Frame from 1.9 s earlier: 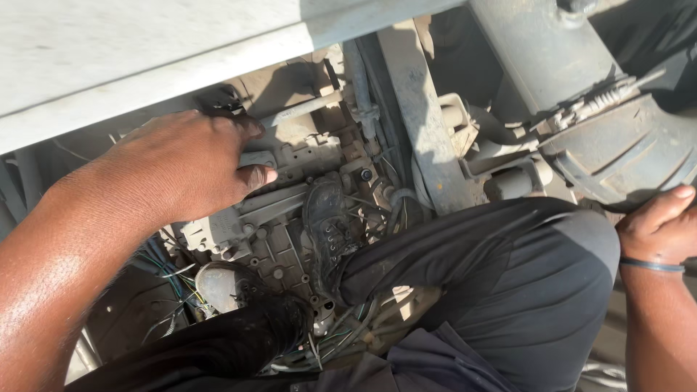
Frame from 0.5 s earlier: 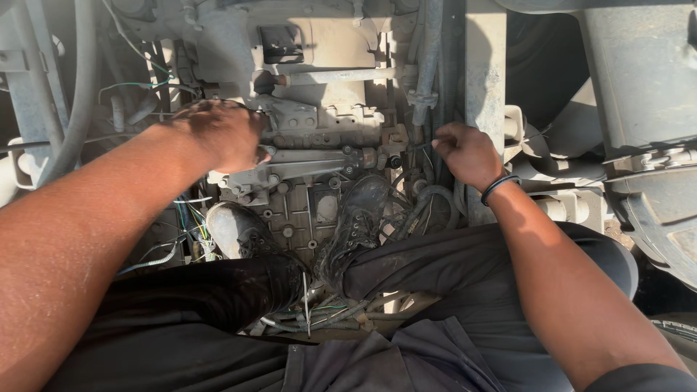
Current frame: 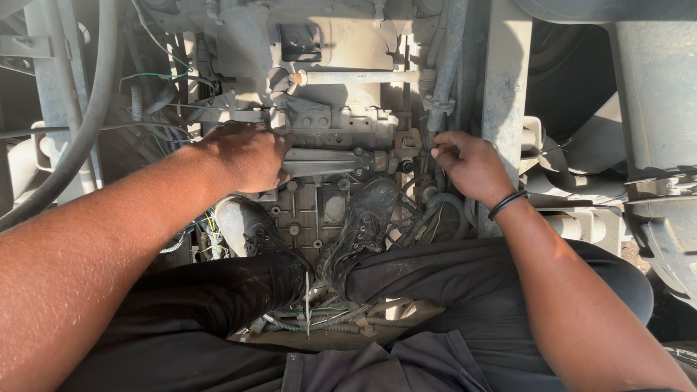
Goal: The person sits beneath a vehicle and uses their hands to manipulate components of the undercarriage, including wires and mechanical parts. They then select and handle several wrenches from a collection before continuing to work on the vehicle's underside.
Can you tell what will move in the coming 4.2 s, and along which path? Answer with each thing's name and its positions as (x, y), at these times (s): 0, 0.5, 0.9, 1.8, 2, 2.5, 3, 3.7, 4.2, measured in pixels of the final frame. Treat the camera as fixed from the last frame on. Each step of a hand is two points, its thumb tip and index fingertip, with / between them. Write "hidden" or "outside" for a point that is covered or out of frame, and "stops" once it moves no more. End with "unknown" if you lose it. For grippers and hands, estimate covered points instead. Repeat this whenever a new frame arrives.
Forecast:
left hand: (287, 178)/(271, 157) (269, 198)/(255, 181) (258, 202)/(245, 185) (257, 209)/(242, 192) (254, 211)/(239, 195) stops
right hand: (435, 152)/(437, 140) (434, 157)/(439, 147) (435, 162)/(439, 153) (456, 140)/(459, 131) (453, 143)/(457, 133) (450, 144)/(454, 134) (452, 142)/(454, 132) (447, 146)/(451, 134) (441, 150)/(446, 139)

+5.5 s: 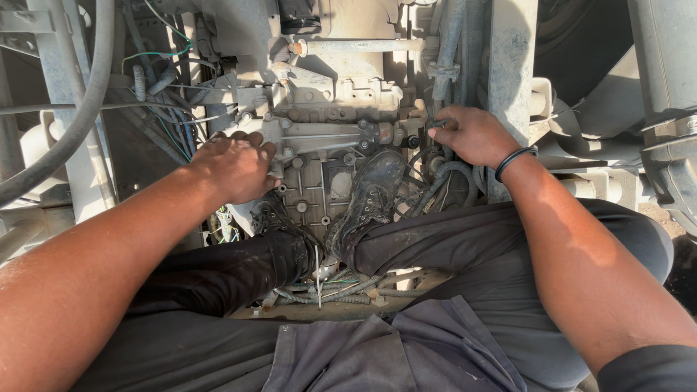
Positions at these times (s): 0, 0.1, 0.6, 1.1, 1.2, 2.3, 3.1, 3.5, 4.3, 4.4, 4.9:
left hand: (279, 176)/(268, 149) (268, 182)/(257, 158) (263, 187)/(254, 165) (264, 188)/(253, 166) (264, 187)/(253, 166) (273, 188)/(255, 170) (270, 189)/(252, 171) stops

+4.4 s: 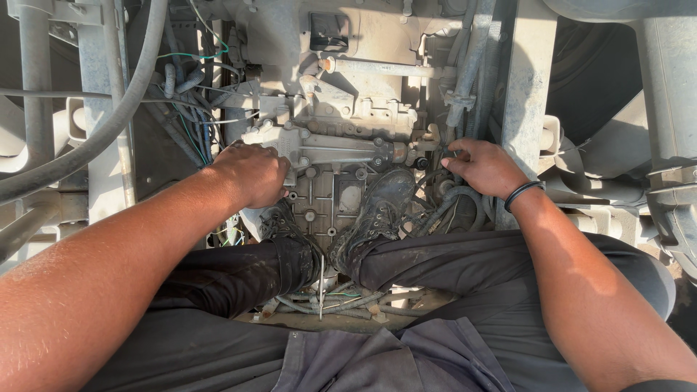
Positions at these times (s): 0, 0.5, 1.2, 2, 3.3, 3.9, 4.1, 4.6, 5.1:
thin dark wire: (439, 160) (439, 160) (438, 161) (446, 153) (446, 150) (458, 148) (461, 147) (462, 147) (470, 149)
left hand: (286, 195)/(274, 173) (286, 196)/(274, 175) (284, 196)/(275, 174) (284, 196)/(274, 174) (253, 188)/(242, 188) (259, 196)/(244, 191) (262, 197)/(246, 192) (265, 202)/(249, 190) (267, 200)/(252, 187)
right hand: (444, 163)/(452, 150) (444, 164)/(453, 150) (444, 164)/(451, 151) (453, 156)/(458, 146) (454, 157)/(458, 147) (483, 135)/(479, 137) (486, 121)/(488, 149) (491, 124)/(484, 151) (500, 116)/(490, 144)

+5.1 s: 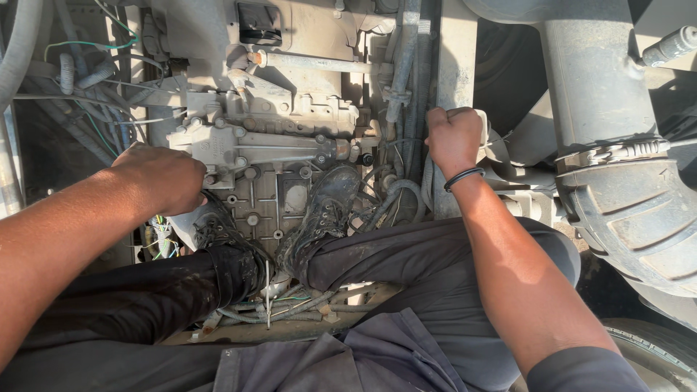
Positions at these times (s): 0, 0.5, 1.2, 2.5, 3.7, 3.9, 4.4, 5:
thin dark wire: (411, 140) (399, 139) (396, 140) (387, 148) (384, 155) stops
left hand: (203, 203)/(185, 190) (204, 204)/(189, 188) (207, 201)/(192, 186) (205, 198)/(197, 181) (206, 199)/(196, 183) (206, 200)/(197, 183) (204, 200)/(194, 183) (171, 186)/(173, 184)
right hand: (436, 108)/(429, 135) (412, 124)/(413, 127) (408, 127)/(409, 130) (394, 146)/(401, 146) (388, 154)/(396, 148) stops

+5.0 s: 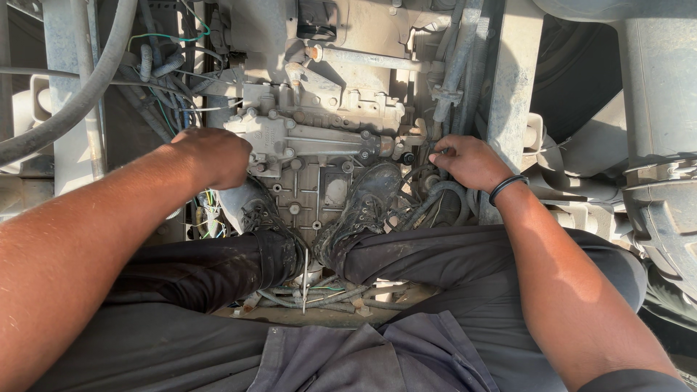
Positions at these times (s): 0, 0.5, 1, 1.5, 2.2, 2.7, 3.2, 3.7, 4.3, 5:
left hand: (226, 171)/(227, 169) (189, 151)/(188, 150) (205, 164)/(204, 165) (208, 170)/(207, 172) (218, 165)/(224, 165) (234, 164)/(243, 152) (276, 172)/(252, 149) (293, 168)/(271, 135) (304, 126)/(286, 112) (295, 184)/(290, 126)
right hand: (432, 158)/(439, 152) (432, 160)/(439, 154) (432, 161)/(438, 154) (432, 160)/(438, 153) (430, 160)/(436, 154) (430, 159)/(436, 153) (429, 158)/(437, 152) (424, 156)/(434, 154) (439, 125)/(450, 108) (428, 153)/(449, 113)

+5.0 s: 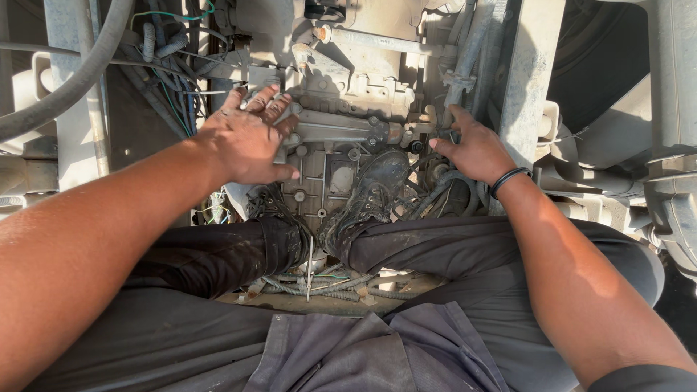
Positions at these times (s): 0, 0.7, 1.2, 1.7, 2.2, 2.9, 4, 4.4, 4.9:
left hand: (298, 173)/(293, 114) (310, 149)/(290, 115) (304, 160)/(286, 115) (318, 83)/(310, 95) (302, 193)/(297, 151) (281, 183)/(270, 160) (274, 180)/(266, 157) (275, 180)/(265, 159) (277, 178)/(283, 132)
right hand: (433, 144)/(455, 104) (446, 118)/(443, 119) (438, 135)/(458, 110) (470, 100)/(446, 115) (432, 145)/(448, 117) (427, 157)/(437, 139) (429, 156)/(442, 132) (428, 156)/(442, 126) (427, 159)/(438, 114)

